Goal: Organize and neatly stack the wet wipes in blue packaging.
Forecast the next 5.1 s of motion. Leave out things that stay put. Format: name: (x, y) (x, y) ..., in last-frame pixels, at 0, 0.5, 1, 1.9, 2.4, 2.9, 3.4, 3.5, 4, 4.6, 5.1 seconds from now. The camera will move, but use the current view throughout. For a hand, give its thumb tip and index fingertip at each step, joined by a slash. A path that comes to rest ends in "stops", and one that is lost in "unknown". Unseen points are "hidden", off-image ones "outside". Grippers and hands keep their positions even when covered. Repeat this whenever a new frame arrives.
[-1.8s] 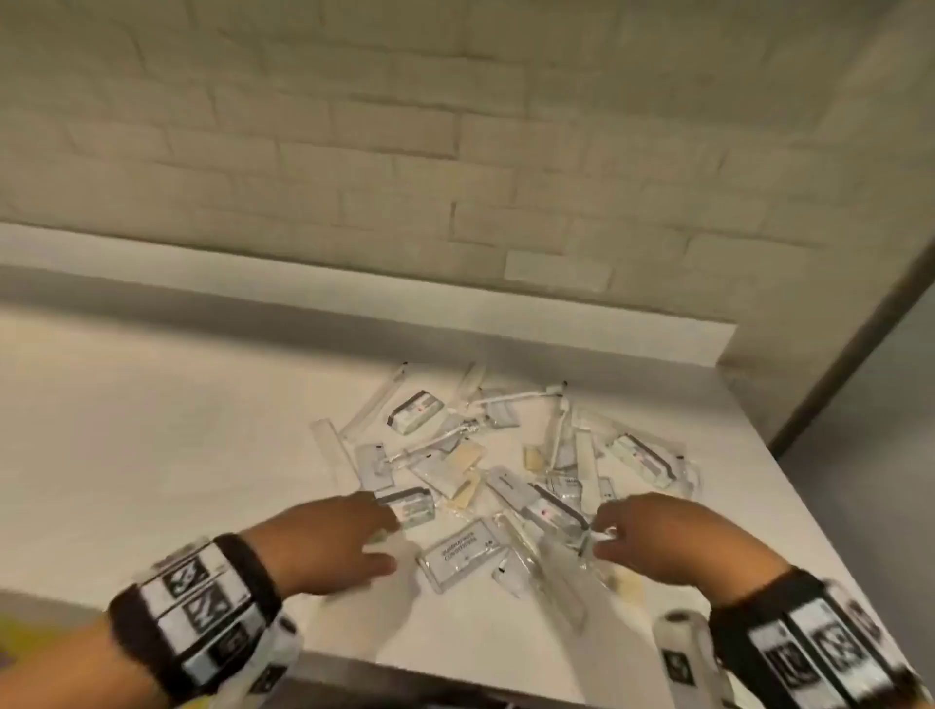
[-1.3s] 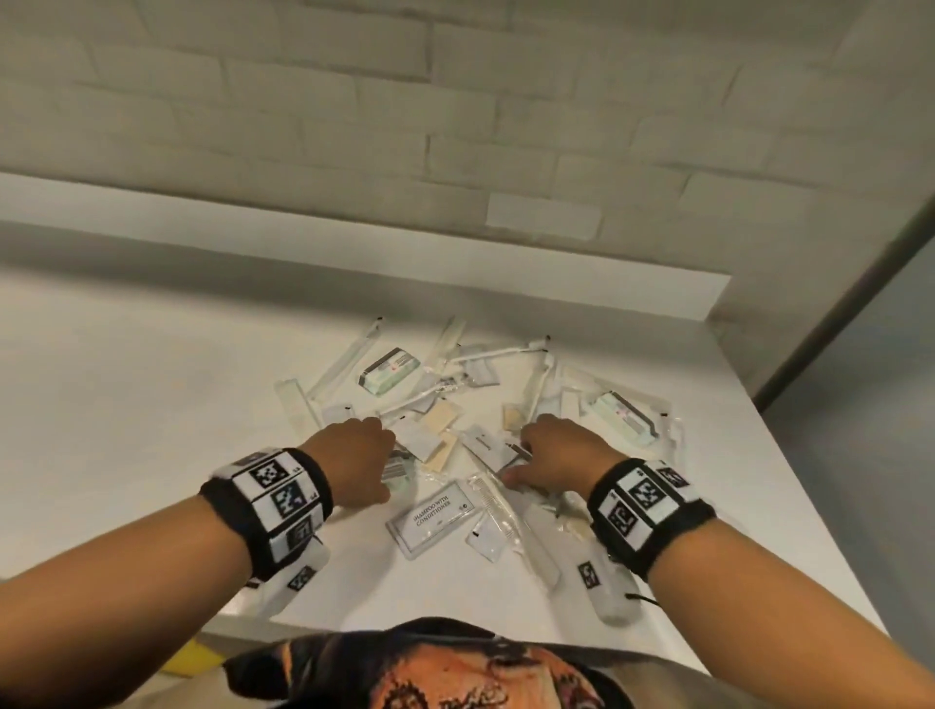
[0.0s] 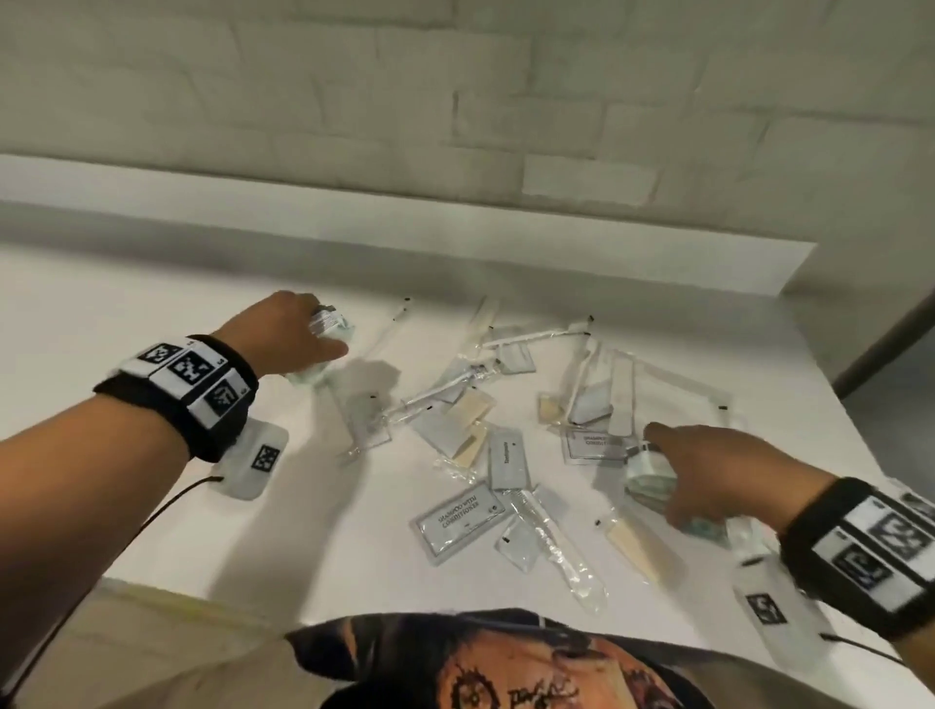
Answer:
teal wet wipe pack: (327, 325) (242, 388) (263, 384) (278, 373) (276, 357) (270, 391) (253, 415) (250, 419) (237, 427) stops
teal wet wipe pack: (313, 367) (232, 415) (282, 400) (310, 407) (310, 407) (355, 424) (347, 383) (326, 372) (314, 404) (311, 411) (309, 412)
teal wet wipe pack: (647, 465) (166, 422) (312, 362) (306, 320) (235, 330) (203, 329) (203, 329) (203, 329) (257, 337) (204, 357) (214, 354)
teal wet wipe pack: (653, 490) (274, 451) (391, 398) (384, 366) (386, 358) (388, 350) hidden hidden hidden (398, 362) (347, 349)
teal wet wipe pack: (698, 526) (257, 472) (325, 414) (231, 373) stops
left hand: (342, 348)/(317, 337) (255, 418)/(272, 378) (265, 408)/(299, 373) (300, 371)/(300, 368) (284, 354)/(302, 344) (291, 389)/(306, 378) (275, 405)/(288, 401) (277, 411)/(278, 403) (279, 414)/(288, 397) (304, 406)/(324, 373) (293, 437)/(335, 389)
right hand: (672, 511)/(645, 448) (281, 471)/(274, 431) (390, 421)/(419, 378) (392, 359)/(405, 322) (329, 355)/(335, 343) (364, 405)/(381, 426) (337, 396)/(351, 378) (320, 382)/(333, 360) (359, 366)/(353, 348) (420, 361)/(440, 342) (372, 340)/(388, 349)

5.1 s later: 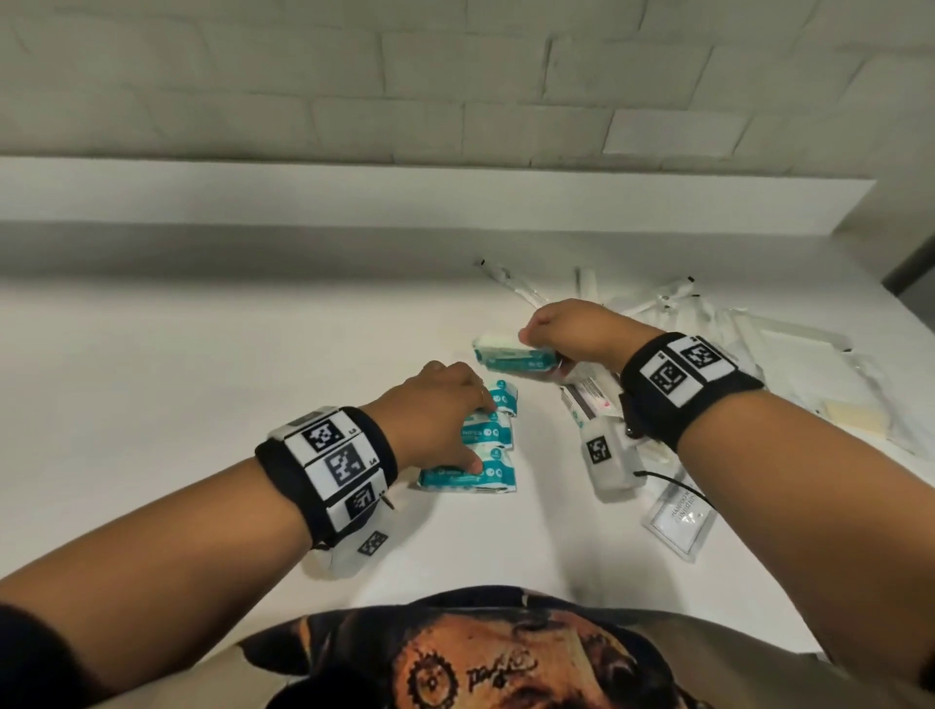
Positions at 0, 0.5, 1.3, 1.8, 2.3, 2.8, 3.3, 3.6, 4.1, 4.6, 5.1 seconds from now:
teal wet wipe pack: (470, 474) (470, 474) (470, 474) (470, 474) (470, 474) (470, 474) (471, 476) (485, 453) (480, 336) (471, 299) (474, 301)
teal wet wipe pack: (488, 433) (490, 432) (482, 432) (482, 432) (482, 432) (482, 432) (494, 433) (498, 420) (486, 320) (477, 286) (475, 281)
teal wet wipe pack: (501, 396) (492, 395) (498, 399) (494, 397) (493, 398) (495, 396) (499, 396) (470, 379) (457, 274) (454, 239) (473, 239)
teal wet wipe pack: (516, 355) (480, 367) (483, 367) (483, 367) (483, 367) (483, 367) (483, 367) (470, 353) (456, 261) (452, 228) (456, 228)
teal wet wipe pack: (587, 401) (579, 406) (569, 413) (559, 396) (547, 369) (471, 343) (471, 342) (464, 330) (454, 250) (449, 214) (453, 207)
left hand: (485, 465)/(499, 400) (487, 459)/(501, 398) (465, 403)/(483, 378) (465, 400)/(484, 373) (464, 397)/(483, 368) (462, 403)/(480, 379) (498, 446)/(492, 367) (477, 454)/(495, 374) (474, 351)/(479, 287) (461, 304)/(470, 250) (483, 295)/(474, 240)
right hand: (524, 340)/(533, 345) (500, 361)/(491, 349) (565, 390)/(568, 395) (593, 405)/(553, 382) (565, 398)/(559, 346) (503, 335)/(474, 332) (496, 321)/(476, 305) (495, 353)/(477, 333) (481, 262)/(467, 265) (472, 238)/(458, 228) (544, 233)/(542, 228)

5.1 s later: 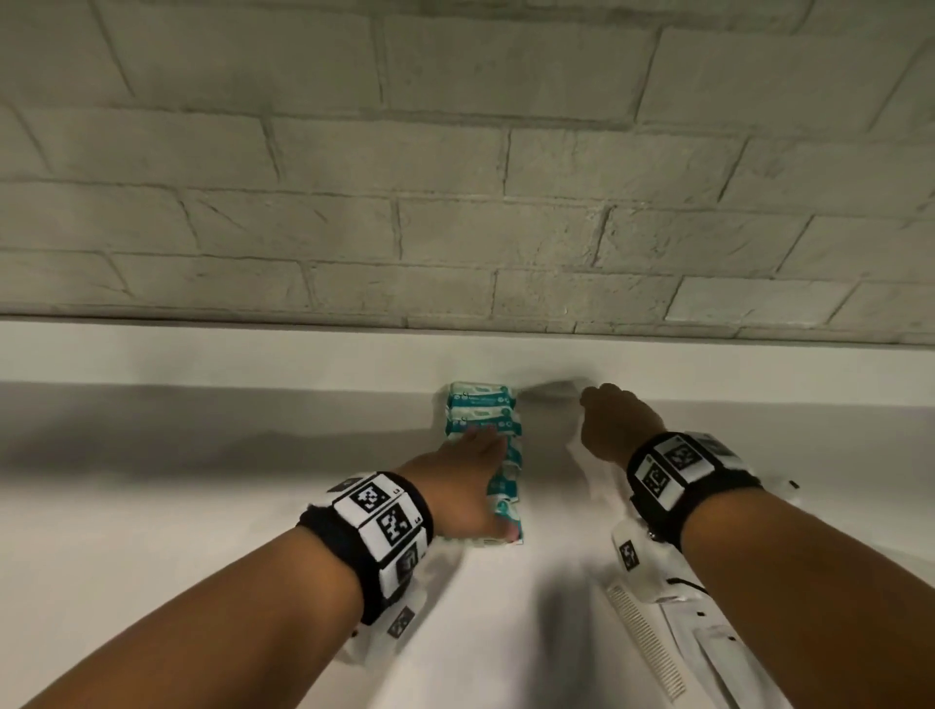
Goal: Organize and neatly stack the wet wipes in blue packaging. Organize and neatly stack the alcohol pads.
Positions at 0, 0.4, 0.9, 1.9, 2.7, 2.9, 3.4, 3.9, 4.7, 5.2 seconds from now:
teal wet wipe pack: (505, 523) (478, 525) (478, 525) (476, 526) (479, 522) stops
teal wet wipe pack: (505, 484) (475, 485) (475, 485) (482, 486) (481, 480) (481, 482) (485, 487) (505, 488) (491, 487) (491, 487)
teal wet wipe pack: (507, 452) (480, 451) (483, 450) (484, 451) (483, 447) (483, 449) (485, 453) stops
left hand: (519, 529)/(504, 431) (462, 359)/(486, 412) (437, 385)/(465, 419) (421, 411)/(440, 425) (442, 423)/(497, 442) (439, 402)/(492, 431) (474, 383)/(477, 403) (500, 508)/(485, 420) (715, 607)/(658, 552) outside/(779, 683)
right hand: (593, 417)/(587, 402) (517, 412)/(515, 413) (523, 447)/(529, 442) (511, 527)/(505, 456) (506, 548)/(509, 462) (530, 504)/(521, 426) (517, 422)/(514, 397) (496, 448)/(493, 404) outside/(843, 691) (898, 666)/(783, 619)

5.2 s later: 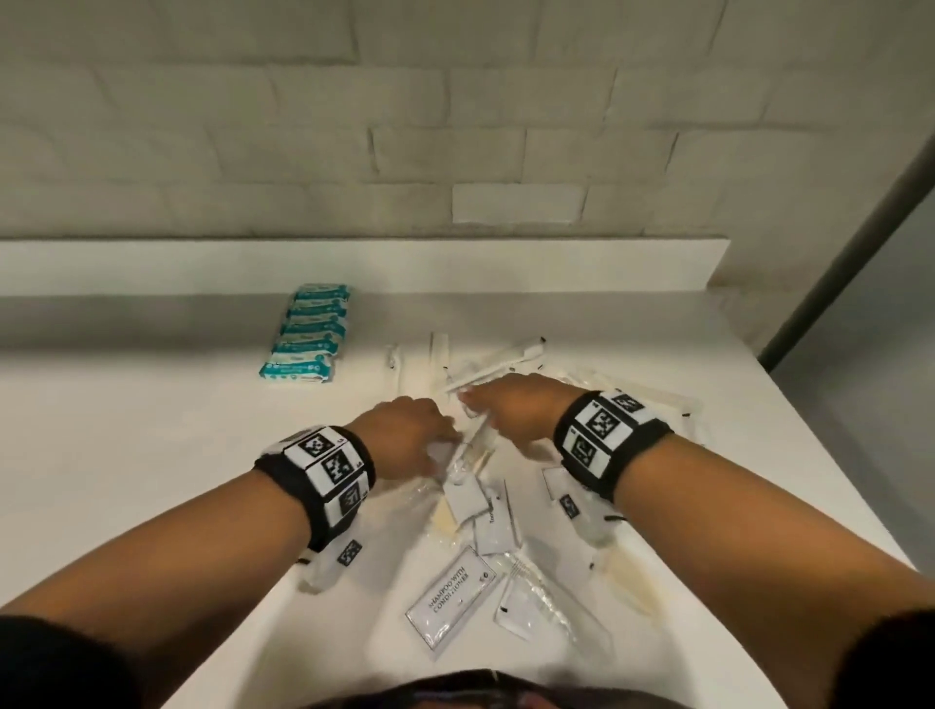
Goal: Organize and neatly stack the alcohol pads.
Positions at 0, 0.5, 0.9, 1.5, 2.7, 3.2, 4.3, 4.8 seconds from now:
bunch of white sachets: (453, 596) (453, 596) (453, 596) (475, 565) (628, 431) (644, 421) (544, 396) (569, 355)
left hand: (439, 468)/(459, 439) (470, 480)/(474, 469) (483, 574)/(438, 540) (476, 590)/(459, 559) (654, 431)/(607, 399) (650, 470)/(625, 404) (552, 408)/(521, 386) (567, 335)/(597, 332)
right hand: (517, 415)/(467, 402) (487, 401)/(512, 367) (577, 413)/(570, 394) (596, 527)/(596, 486) (725, 556)/(748, 493) (725, 544)/(709, 495) (628, 459)/(578, 407) (571, 326)/(549, 328)

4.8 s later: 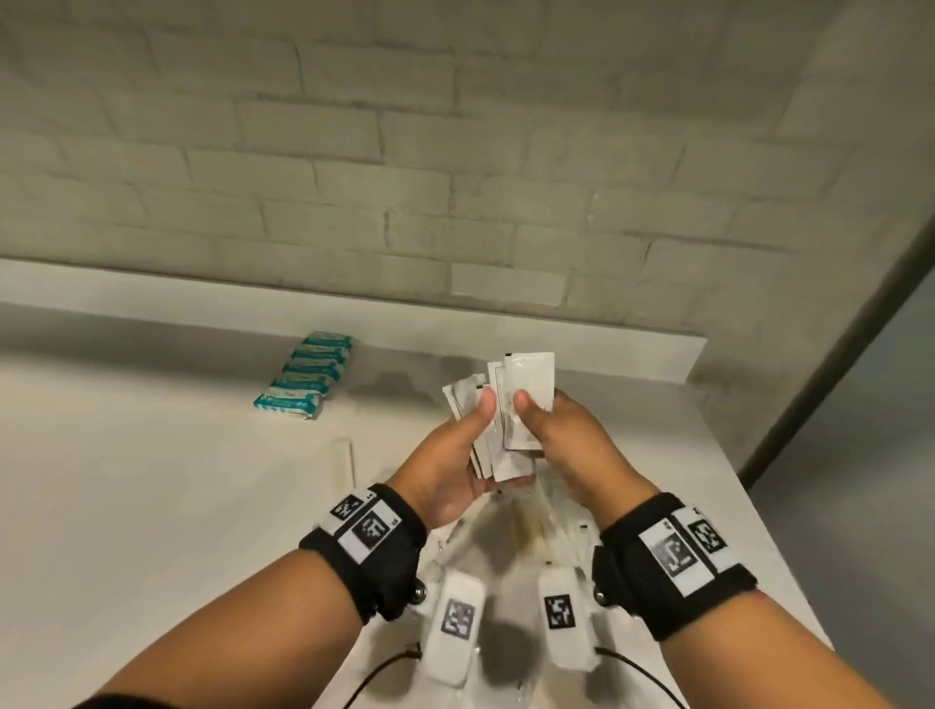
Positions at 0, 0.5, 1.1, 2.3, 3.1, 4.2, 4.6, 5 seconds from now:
bunch of white sachets: (504, 415) (389, 434) (322, 427) (285, 408) (315, 389) (341, 394) (326, 394) (306, 378)
left hand: (499, 395)/(532, 398) (418, 443)/(434, 422) (339, 452)/(362, 421) (298, 445)/(318, 420) (279, 378)/(323, 412) (289, 374)/(290, 348) (291, 369)/(293, 372) (311, 392)/(327, 375)
right hand: (510, 390)/(495, 390) (486, 385)/(478, 362) (356, 399)/(376, 351) (312, 398)/(321, 379) (322, 391)/(323, 372) (325, 391)/(338, 374) (337, 406)/(340, 380) (312, 374)/(336, 356)

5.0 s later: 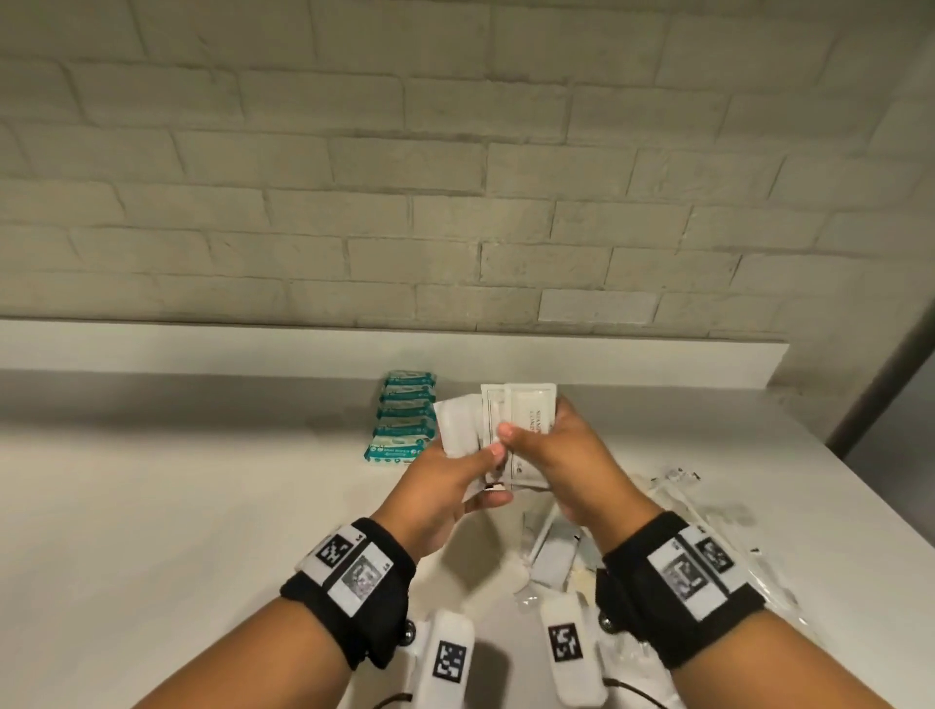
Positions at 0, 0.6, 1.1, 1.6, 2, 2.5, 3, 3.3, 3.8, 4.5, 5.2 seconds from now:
bunch of white sachets: (504, 431) (523, 425) (566, 440) (539, 441) (506, 447) (475, 435) (479, 459) (492, 478) (521, 438) (515, 435) (505, 394)
left hand: (500, 445)/(506, 423) (468, 427)/(498, 448) (465, 437)/(466, 419) (459, 480)/(468, 461) (472, 440)/(470, 417) (470, 401)/(495, 400) (473, 395)/(517, 419) (504, 429)/(524, 430) (518, 405)/(527, 405) (512, 455)/(508, 413) (478, 394)/(470, 353)
right hand: (499, 425)/(510, 402) (509, 424)/(512, 405) (541, 434)/(537, 425) (517, 455)/(518, 420) (481, 449)/(489, 410) (478, 439)/(460, 397) (466, 543)/(476, 366) (480, 564)/(485, 370) (523, 469)/(543, 376) (528, 453)/(518, 429) (527, 400)/(523, 383)

